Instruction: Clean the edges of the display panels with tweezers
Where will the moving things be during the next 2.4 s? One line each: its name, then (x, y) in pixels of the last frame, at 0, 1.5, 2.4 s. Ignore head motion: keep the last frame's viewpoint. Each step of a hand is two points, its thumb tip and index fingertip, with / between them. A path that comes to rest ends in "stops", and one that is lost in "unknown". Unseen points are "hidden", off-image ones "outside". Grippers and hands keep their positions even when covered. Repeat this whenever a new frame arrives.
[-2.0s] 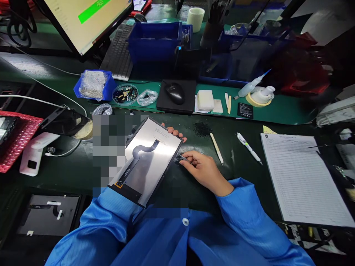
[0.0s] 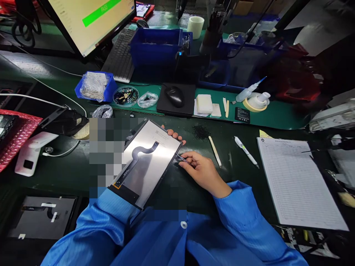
left hand: (155, 141)/(164, 132) (154, 143)/(164, 131) (151, 134)/(163, 132)

